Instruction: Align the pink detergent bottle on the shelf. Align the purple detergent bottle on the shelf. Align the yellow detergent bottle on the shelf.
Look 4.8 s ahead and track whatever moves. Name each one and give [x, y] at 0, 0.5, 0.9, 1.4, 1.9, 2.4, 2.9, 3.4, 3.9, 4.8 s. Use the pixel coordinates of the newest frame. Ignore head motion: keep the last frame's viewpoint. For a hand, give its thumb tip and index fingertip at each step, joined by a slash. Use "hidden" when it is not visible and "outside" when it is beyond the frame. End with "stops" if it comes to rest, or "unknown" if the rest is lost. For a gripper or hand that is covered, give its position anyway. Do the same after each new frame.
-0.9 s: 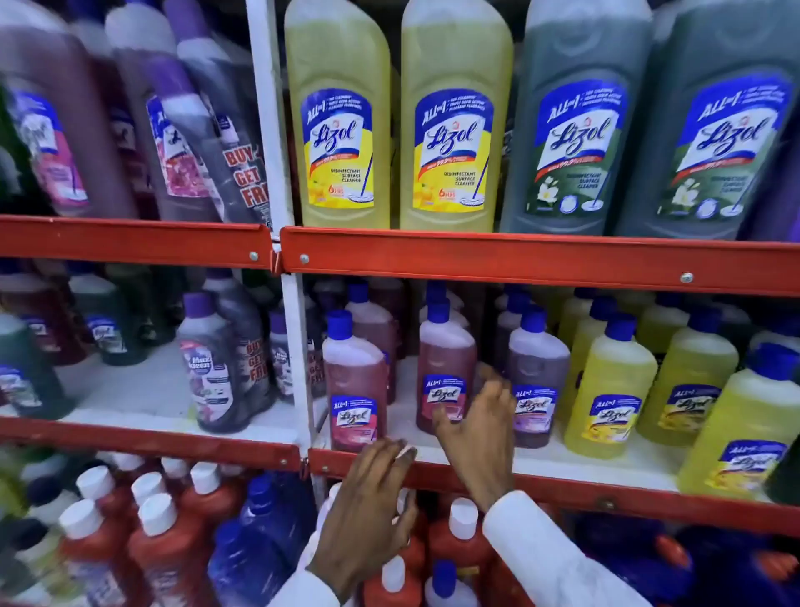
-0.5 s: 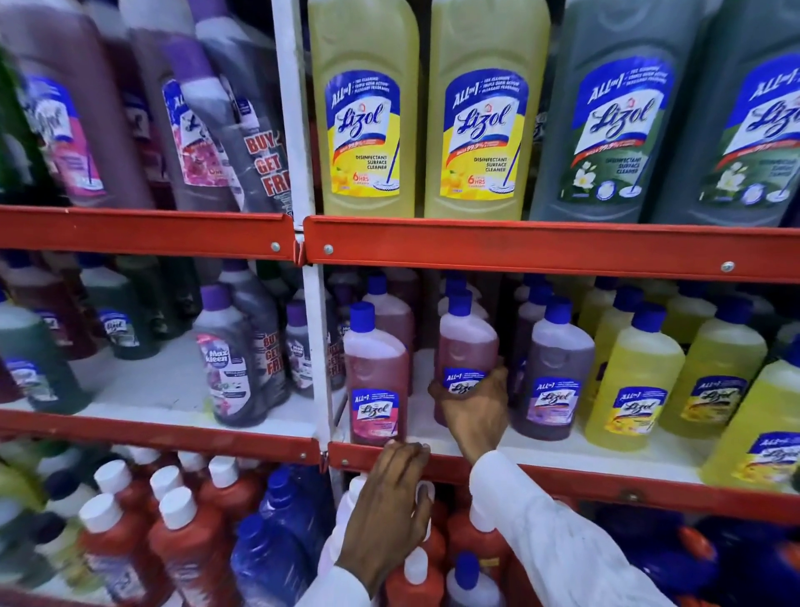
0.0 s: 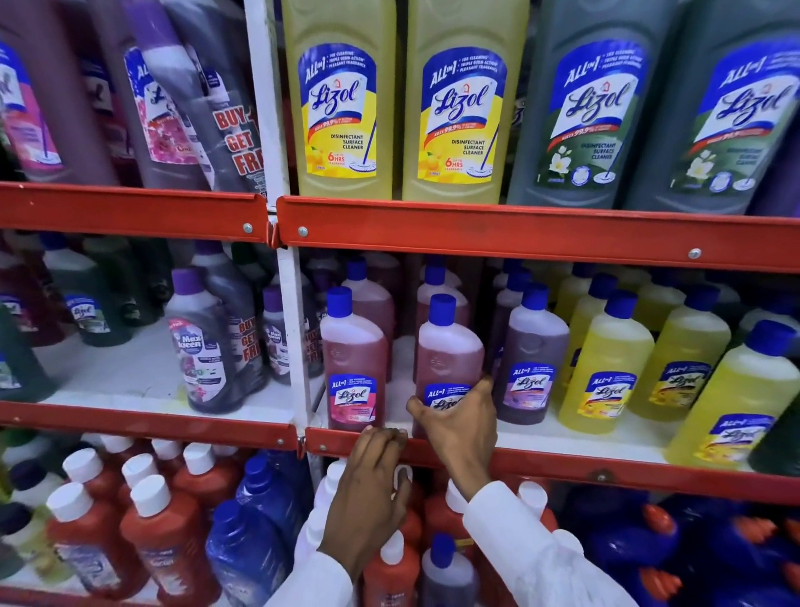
purple Lizol bottle with blue cap: [531, 358] [531, 358] [528, 348] [532, 369] [535, 375] stops
yellow Lizol bottle with blue cap: [608, 367] [608, 367] [608, 367] [608, 367] [608, 367] [606, 360] [623, 381] stops
left hand: [401, 474]/[406, 441] [406, 464]/[406, 437] [401, 469]/[406, 436] [403, 467]/[406, 435] [403, 467]/[406, 437] [404, 464]/[406, 436] [405, 460]/[403, 434] [410, 443]/[402, 418] [422, 427]/[412, 404] [409, 426]/[407, 412]
right hand: [408, 400]/[466, 383] [479, 389]/[525, 370] [482, 377]/[552, 361] [488, 403]/[552, 390] [568, 406]/[606, 391] [558, 392]/[628, 387] [571, 411]/[650, 408] [548, 431]/[556, 413] [465, 440]/[459, 402] [503, 436]/[505, 417]

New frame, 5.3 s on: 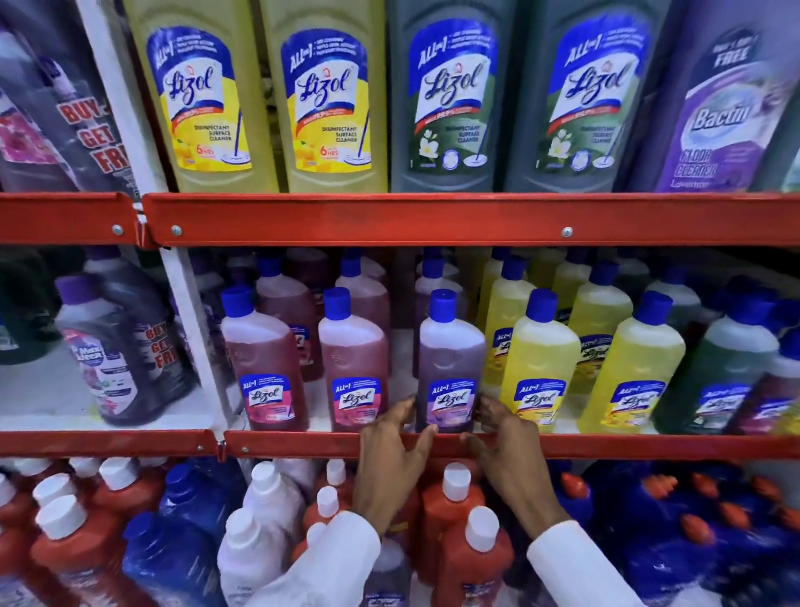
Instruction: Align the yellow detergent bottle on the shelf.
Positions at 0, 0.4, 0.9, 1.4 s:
left hand: [435, 424]/[424, 396] [430, 421]/[425, 403] [524, 437]/[517, 401] [525, 422]/[512, 383]
right hand: [468, 442]/[464, 397] [469, 435]/[472, 396] [542, 447]/[552, 397] [564, 431]/[571, 394]

